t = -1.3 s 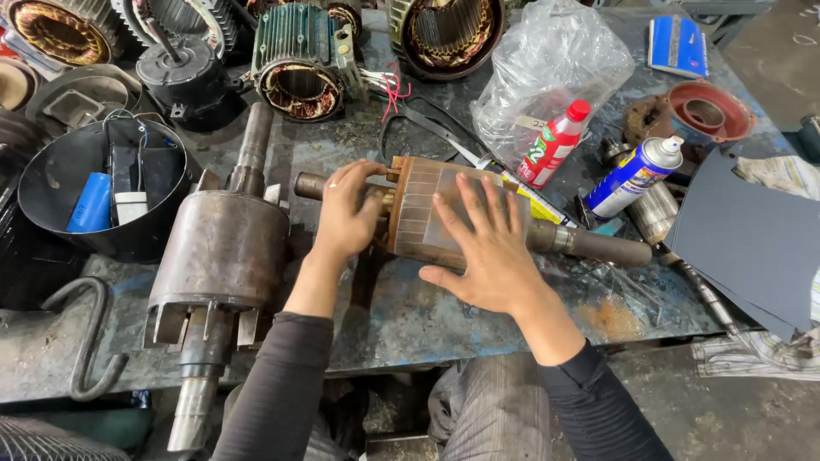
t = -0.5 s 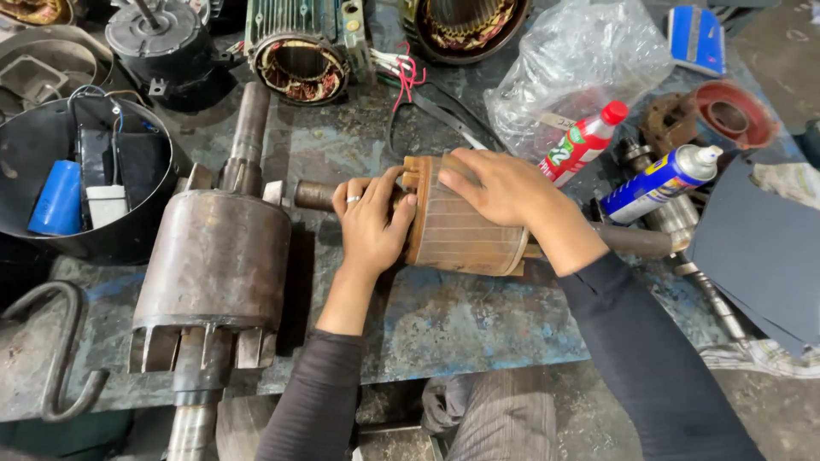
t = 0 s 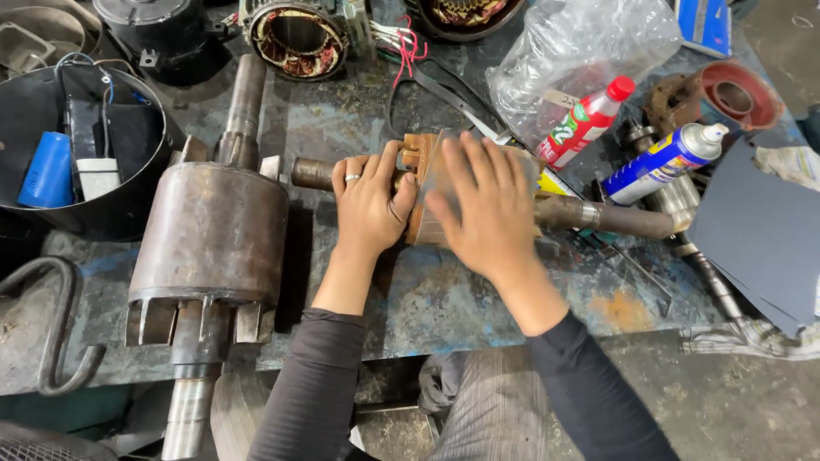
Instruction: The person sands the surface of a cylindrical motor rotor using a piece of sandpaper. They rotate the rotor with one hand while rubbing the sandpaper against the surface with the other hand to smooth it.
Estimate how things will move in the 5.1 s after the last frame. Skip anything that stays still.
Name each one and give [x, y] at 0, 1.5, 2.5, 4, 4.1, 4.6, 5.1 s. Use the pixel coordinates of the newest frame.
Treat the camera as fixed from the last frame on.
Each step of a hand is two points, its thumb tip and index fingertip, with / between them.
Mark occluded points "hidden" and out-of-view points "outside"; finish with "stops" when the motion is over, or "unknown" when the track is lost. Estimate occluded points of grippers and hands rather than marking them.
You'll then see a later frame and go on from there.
rusty motor rotor with shaft: [471, 195] [471, 196] [473, 195] [470, 223] stops
small used piece of sandpaper: [479, 173] [485, 179] [486, 180] [477, 219] [484, 251] [489, 181] [471, 234]
blue WD-40 spray can: [661, 164] [661, 164] [661, 164] [674, 151] [675, 165] [682, 148] [696, 169]
left hand: [414, 178]/[394, 146] [398, 191]/[396, 150] [403, 188]/[397, 152] [371, 213]/[365, 241] [371, 211]/[366, 242] [379, 224]/[376, 252] [379, 222]/[376, 257]
right hand: [429, 196]/[445, 140] [426, 169]/[439, 136] [433, 167]/[445, 141] [427, 221]/[441, 187] [433, 275]/[451, 229] [443, 173]/[447, 172] [434, 266]/[437, 217]

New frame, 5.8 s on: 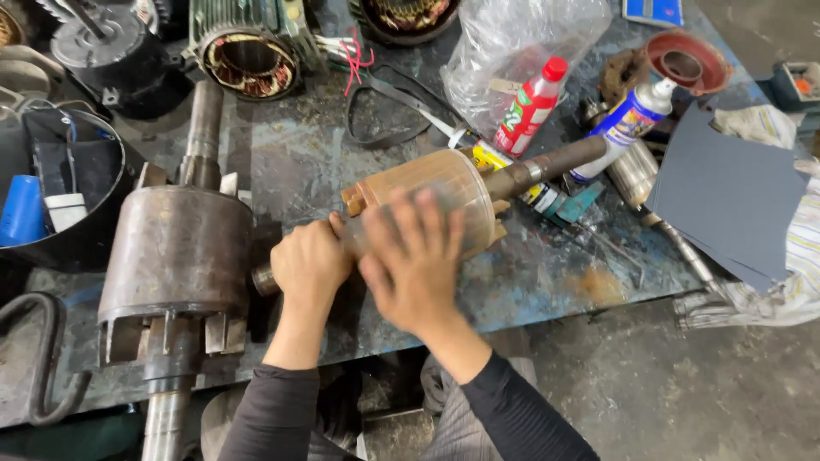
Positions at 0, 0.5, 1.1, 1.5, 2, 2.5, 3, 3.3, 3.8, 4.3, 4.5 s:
rusty motor rotor with shaft: [424, 209] [423, 206] [414, 191] [411, 190] [411, 192] [412, 190] [414, 195] [414, 196] [413, 199] [418, 192] [410, 197]
small used piece of sandpaper: [404, 225] [435, 229] [434, 206] [446, 189] [414, 219] [392, 221] [444, 203] [440, 165] [453, 177] [399, 229] [453, 200]
left hand: [335, 219]/[332, 249] [334, 216]/[329, 245] [326, 198]/[315, 218] [327, 199]/[313, 222] [324, 200]/[314, 223] [327, 200]/[317, 227] [326, 205]/[322, 233] [330, 209]/[326, 239] [332, 215]/[329, 245] stops
right hand: [363, 259]/[365, 210] [397, 264]/[397, 220] [392, 232]/[404, 188] [400, 219]/[418, 173] [368, 248]/[391, 204] [359, 261]/[364, 213] [408, 246]/[418, 190] [390, 180]/[406, 140] [404, 208]/[426, 156] [372, 261]/[379, 206] [436, 215]/[440, 168]

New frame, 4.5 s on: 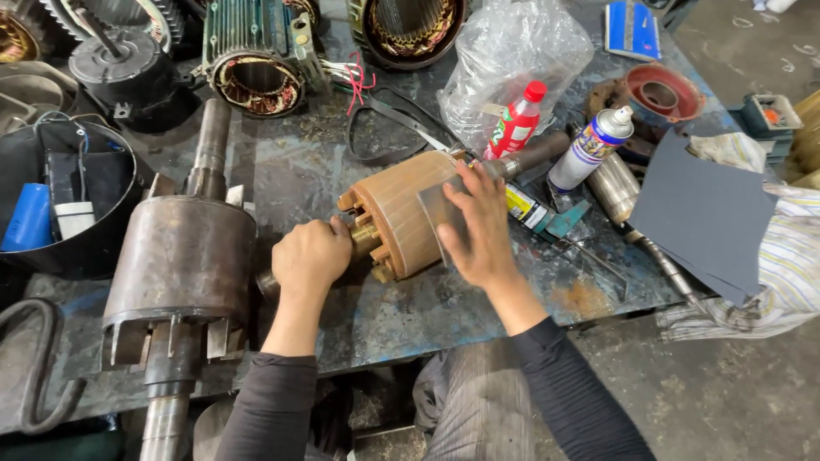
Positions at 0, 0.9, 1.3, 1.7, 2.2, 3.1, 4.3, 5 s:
rusty motor rotor with shaft: [411, 213] [414, 204] [417, 208] [415, 213] [420, 214] [420, 221] [419, 226] [418, 231]
small used piece of sandpaper: [454, 215] [413, 244] [409, 254] [455, 216] [449, 233] [410, 180] [402, 188] [403, 195]
left hand: [337, 226]/[333, 256] [336, 224]/[331, 254] [338, 223]/[329, 247] [339, 227]/[332, 255] [378, 271]/[354, 224] [358, 254]/[356, 241] [359, 253]/[362, 248] [361, 257]/[363, 251]
right hand: [437, 229]/[441, 186] [383, 282]/[390, 225] [375, 292]/[378, 236] [422, 245]/[435, 190] [417, 267]/[421, 216] [343, 193]/[366, 194] [349, 198]/[355, 194] [362, 211]/[366, 194]

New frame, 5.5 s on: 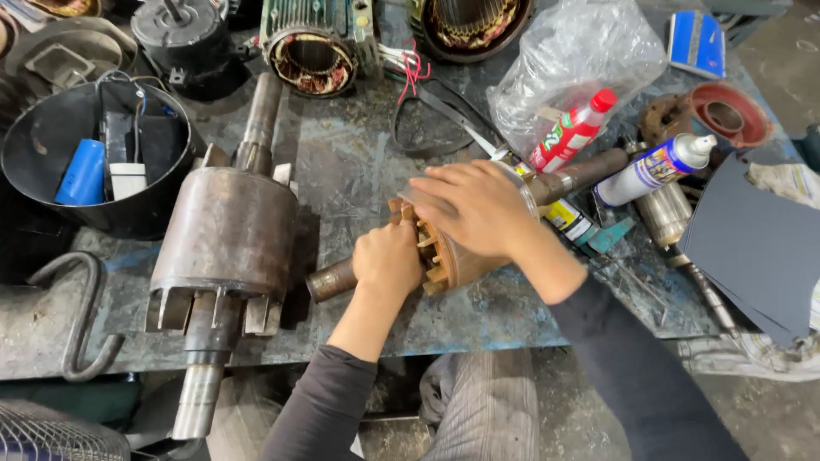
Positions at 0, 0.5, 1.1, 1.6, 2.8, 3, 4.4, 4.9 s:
small used piece of sandpaper: [459, 196] [502, 225] [502, 240] [502, 253] [490, 270] [489, 232] [467, 198] [474, 234]
left hand: [404, 247]/[404, 231] [404, 250]/[405, 242] [404, 253]/[406, 246] [402, 251]/[404, 244] [404, 248]/[405, 243] [402, 250]/[405, 240] [402, 252]/[403, 243] [402, 254]/[406, 247]
right hand: [414, 209]/[416, 186] [465, 256]/[470, 208] [397, 189]/[424, 190] [471, 276]/[473, 229] [454, 299]/[480, 252] [453, 256]/[464, 208] [432, 216]/[447, 179] [383, 186]/[411, 181]

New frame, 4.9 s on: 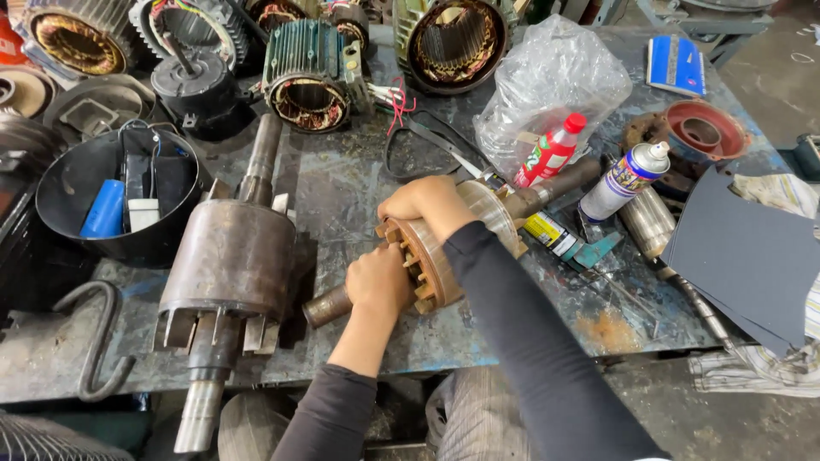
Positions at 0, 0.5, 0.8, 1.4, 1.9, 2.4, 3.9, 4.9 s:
small used piece of sandpaper: [454, 248] [463, 282] [447, 215] [465, 241] [480, 264] [478, 247] [555, 285] [615, 285]
blue WD-40 spray can: [623, 182] [623, 182] [623, 182] [623, 182] [623, 182] [623, 182] [623, 182] [643, 230]
left hand: [392, 270]/[396, 265] [392, 271]/[395, 264] [391, 271]/[394, 265] [390, 265]/[395, 267] [392, 276]/[394, 271] [389, 278]/[392, 276] [389, 275]/[391, 259] [387, 277]/[380, 253]
right hand: [371, 208]/[400, 203] [433, 305]/[459, 260] [415, 240]/[430, 203] [380, 201]/[400, 206] [445, 293]/[467, 242] [450, 271]/[474, 219] [559, 311]/[564, 285] [640, 289]/[645, 284]

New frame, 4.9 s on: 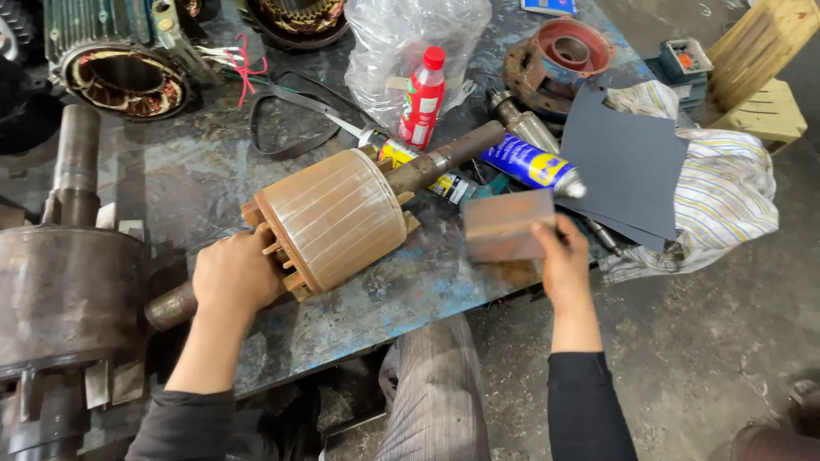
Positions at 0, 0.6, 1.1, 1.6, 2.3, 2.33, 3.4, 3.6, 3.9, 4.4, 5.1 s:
small used piece of sandpaper: [509, 225] [506, 207] [400, 187] [410, 221] [417, 231] [418, 231] [420, 232] [419, 223] [406, 189] [410, 216] [421, 244]
left hand: [275, 271]/[264, 246] [266, 260]/[259, 241] [272, 246]/[267, 241] [270, 240]/[269, 234] [268, 242]/[269, 238] [266, 243]/[268, 237] [262, 241]/[260, 243] [262, 229]/[259, 237] [259, 252]/[265, 238] [265, 247]/[259, 247] [268, 234]/[259, 251]
right hand: [530, 224]/[536, 218] [515, 204]/[535, 208] [397, 228]/[389, 192] [376, 198]/[392, 189] [376, 198]/[393, 173] [377, 197]/[399, 172] [379, 199]/[404, 197] [370, 185]/[390, 182] [356, 150]/[382, 154] [380, 183]/[397, 182] [391, 211]/[412, 214]

